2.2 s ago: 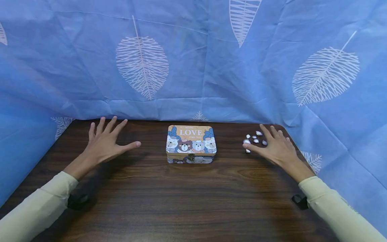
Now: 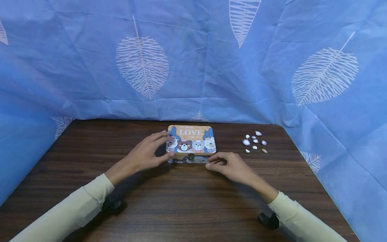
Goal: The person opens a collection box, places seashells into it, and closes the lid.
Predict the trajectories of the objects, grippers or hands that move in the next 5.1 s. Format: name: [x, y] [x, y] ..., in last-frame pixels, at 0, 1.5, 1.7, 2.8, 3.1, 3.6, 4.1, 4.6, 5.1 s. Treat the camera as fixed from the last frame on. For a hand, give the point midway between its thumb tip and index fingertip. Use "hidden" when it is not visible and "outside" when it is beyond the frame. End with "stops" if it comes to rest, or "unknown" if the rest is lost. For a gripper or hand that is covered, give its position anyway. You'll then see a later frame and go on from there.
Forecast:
right hand: [211, 163] [198, 165] [198, 165] [199, 163] [199, 162] [199, 162] [199, 162] [198, 161] [201, 158]

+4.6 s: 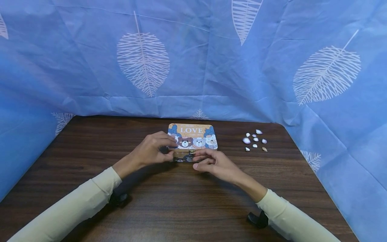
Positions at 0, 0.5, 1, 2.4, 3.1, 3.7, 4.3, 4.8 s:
left hand: [179, 149] [181, 145] [180, 143] [176, 134] [176, 120] [175, 110] [174, 107] [174, 107]
right hand: [199, 159] [201, 156] [216, 148] [222, 133] [222, 120] [222, 111] [223, 109] [221, 108]

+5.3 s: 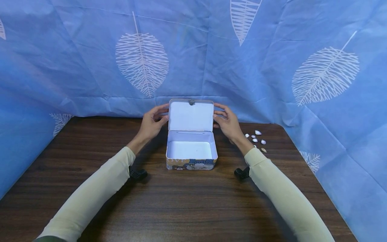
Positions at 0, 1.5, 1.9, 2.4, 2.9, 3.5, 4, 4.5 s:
left hand: [173, 111] [170, 117] [167, 120] [169, 130] [172, 140] [173, 145] stops
right hand: [218, 110] [218, 118] [229, 118] [242, 123] [253, 125] [267, 130] [272, 135] [270, 140]

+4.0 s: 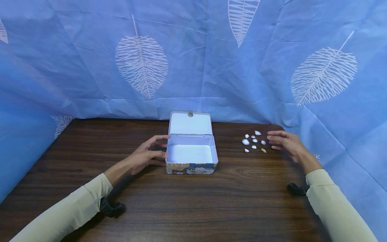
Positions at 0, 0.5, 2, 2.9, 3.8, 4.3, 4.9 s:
small round white seashell: [263, 142] [264, 142] [263, 138] [251, 133] [231, 130] [218, 129] [204, 131]
right hand: [272, 135] [269, 140] [269, 138] [255, 133] [235, 132] [222, 132] [208, 133]

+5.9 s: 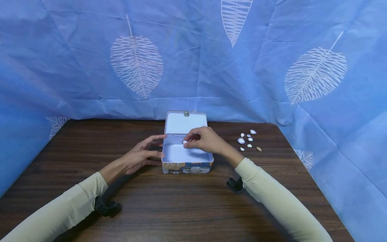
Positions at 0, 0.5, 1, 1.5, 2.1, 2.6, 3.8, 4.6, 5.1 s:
small round white seashell: [184, 142] [190, 158] stops
right hand: [189, 144] [188, 144] [196, 140] [211, 139] [233, 138] [251, 137] [264, 148] [263, 149] [263, 145]

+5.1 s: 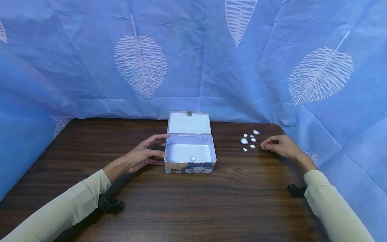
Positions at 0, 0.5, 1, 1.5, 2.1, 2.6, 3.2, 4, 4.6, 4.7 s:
small tan and white seashell: [261, 145] [258, 145] [254, 144] [246, 140] [232, 135] [219, 131] [206, 129] [192, 155] stops
right hand: [267, 146] [264, 145] [259, 144] [250, 140] [237, 135] [224, 131] [211, 129] [197, 136] [202, 132] [205, 131]

